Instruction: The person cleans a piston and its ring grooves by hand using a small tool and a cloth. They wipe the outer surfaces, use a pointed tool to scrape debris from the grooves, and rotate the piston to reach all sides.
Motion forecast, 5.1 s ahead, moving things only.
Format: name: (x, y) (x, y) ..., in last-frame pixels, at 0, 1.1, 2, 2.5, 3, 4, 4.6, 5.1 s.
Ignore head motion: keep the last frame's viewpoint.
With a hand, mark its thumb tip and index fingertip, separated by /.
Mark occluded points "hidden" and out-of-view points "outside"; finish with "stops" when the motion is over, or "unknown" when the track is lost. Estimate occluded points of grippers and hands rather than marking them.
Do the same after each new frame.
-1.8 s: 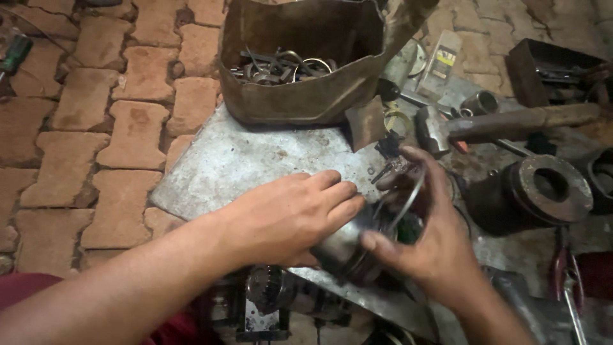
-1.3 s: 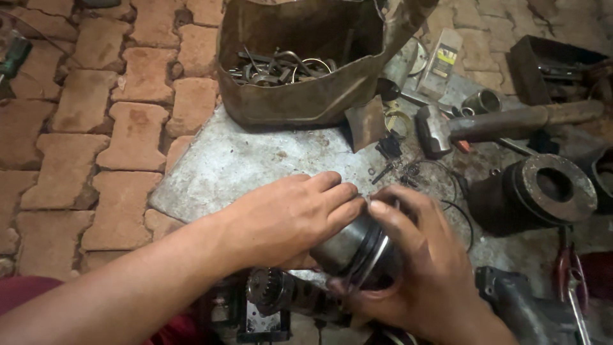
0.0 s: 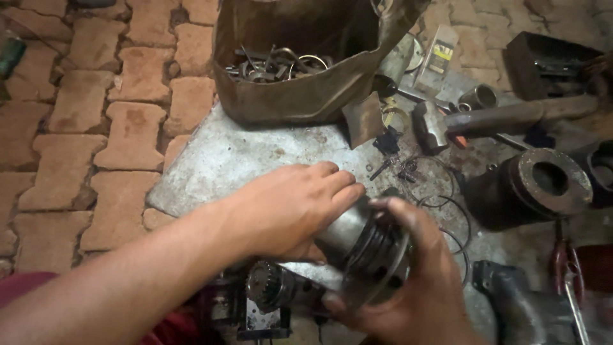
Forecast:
grey metal piston with ring grooves: (347, 237) (346, 233) (338, 239) (339, 210) (348, 219) (346, 215) (340, 226) (339, 223)
thin metal piston ring: (379, 263) (373, 272) (364, 275) (354, 267) (374, 239) (334, 276) (391, 247) (351, 272)
left hand: (316, 263)/(354, 191) (315, 241)/(346, 194) (316, 231)/(336, 207) (325, 214)/(324, 172) (329, 200)/(323, 172) (342, 193)/(322, 172) (348, 198)/(331, 170) (350, 198)/(332, 177)
right hand: (329, 305)/(396, 208) (326, 293)/(369, 227) (321, 309)/(377, 229) (311, 299)/(349, 239) (329, 274)/(393, 198) (314, 294)/(327, 242) (337, 285)/(417, 191) (315, 305)/(338, 249)

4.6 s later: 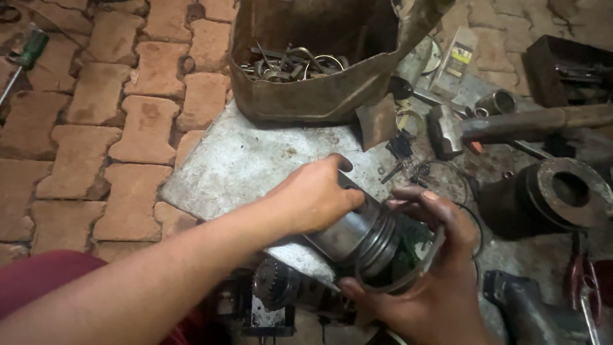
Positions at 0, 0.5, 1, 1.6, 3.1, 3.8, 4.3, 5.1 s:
grey metal piston with ring grooves: (349, 226) (348, 223) (348, 228) (352, 216) (354, 218) (352, 212) (353, 213) (358, 213)
thin metal piston ring: (402, 249) (360, 273) (367, 263) (359, 267) (352, 271) (362, 264) (356, 272) (400, 228)
left hand: (358, 199)/(341, 170) (361, 198)/(342, 177) (364, 199)/(343, 184) (363, 175)/(348, 164) (364, 176)/(348, 167) (355, 170)/(342, 167) (360, 169)/(347, 165) (361, 168)/(350, 166)
right hand: (345, 286)/(431, 194) (321, 305)/(349, 250) (325, 285)/(372, 234) (310, 301)/(356, 240) (309, 295)/(345, 250) (318, 291)/(370, 229) (309, 297)/(345, 255) (350, 256)/(428, 178)

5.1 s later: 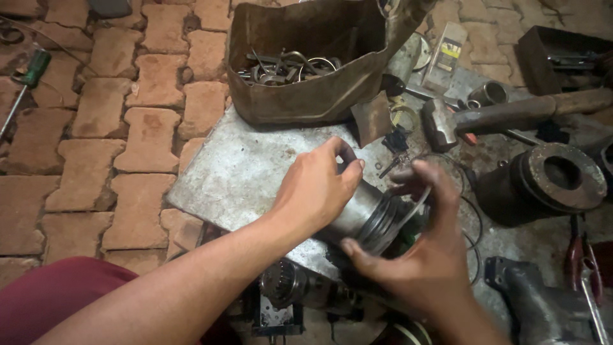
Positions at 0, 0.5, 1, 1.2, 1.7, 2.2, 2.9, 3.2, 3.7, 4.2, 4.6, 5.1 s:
grey metal piston with ring grooves: (358, 208) (359, 205) (358, 208) (355, 208) (357, 211) (357, 211) (352, 212) stops
thin metal piston ring: (398, 218) (406, 206) (401, 217) (365, 255) (376, 241) (378, 239) (419, 215) (382, 236) (383, 238) (366, 252) (365, 255) (359, 263)
right hand: (352, 248)/(423, 169) (355, 238)/(424, 156) (350, 249)/(423, 167) (322, 271)/(364, 218) (333, 257)/(389, 194) (330, 255)/(395, 193) (373, 241)/(454, 162) (337, 269)/(416, 202) (332, 268)/(402, 203) (327, 274)/(401, 226) (317, 273)/(397, 215) (310, 284)/(364, 241)

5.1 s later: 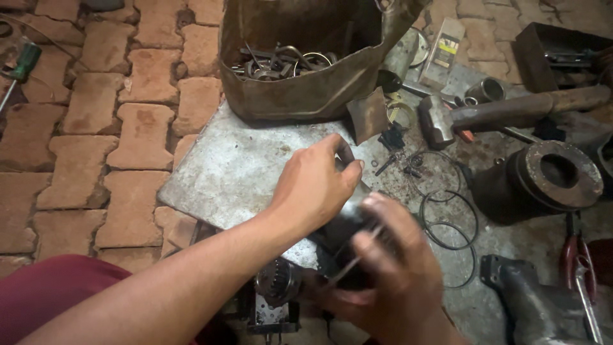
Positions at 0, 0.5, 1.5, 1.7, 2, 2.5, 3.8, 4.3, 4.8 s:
thin metal piston ring: (354, 257) (348, 256) (350, 256) (378, 230) (370, 241) (381, 229) (350, 258) stops
right hand: (305, 279)/(359, 235) (306, 283)/(355, 238) (307, 283)/(362, 235) (326, 248)/(409, 205) (318, 261)/(396, 214) (329, 247)/(412, 199) (329, 267)/(346, 240) (305, 282)/(349, 245) (313, 291)/(343, 259)

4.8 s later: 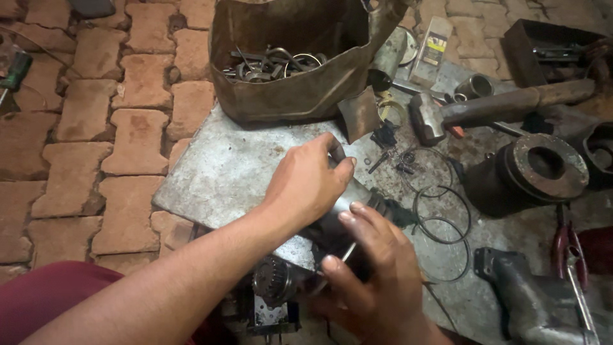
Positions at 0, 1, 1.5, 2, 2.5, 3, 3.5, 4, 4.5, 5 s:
thin metal piston ring: (340, 261) (436, 213) (460, 200) (520, 182) (407, 222) (370, 229) (402, 210) (401, 207) (384, 222) (390, 223)
right hand: (306, 294)/(335, 262) (379, 255)/(456, 143) (421, 232)/(486, 138) (547, 193)/(512, 134) (346, 265)/(460, 177) (324, 267)/(402, 195) (346, 235)/(428, 168) (349, 239)/(424, 170) (334, 253)/(414, 189) (341, 254)/(421, 185)

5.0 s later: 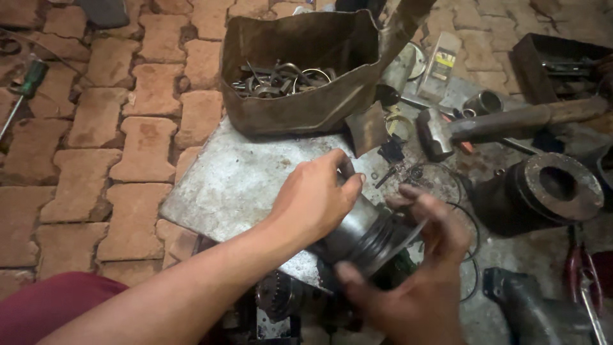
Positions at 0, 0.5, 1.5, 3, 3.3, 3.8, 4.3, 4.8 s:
thin metal piston ring: (393, 243) (378, 247) (385, 247) (374, 248) (385, 236) (403, 225) (361, 267) (357, 264)
left hand: (360, 176)/(344, 168) (357, 177)/(343, 172) (360, 184)/(336, 168) (359, 185)/(343, 195) (359, 184)/(339, 197) (360, 182)/(341, 196) (361, 183)/(346, 198) (362, 182)/(347, 197)
right hand: (344, 273)/(425, 205) (328, 277)/(410, 230) (339, 264)/(422, 215) (323, 262)/(397, 205) (337, 258)/(418, 196) (348, 251)/(428, 187) (319, 285)/(389, 232) (312, 285)/(360, 246)

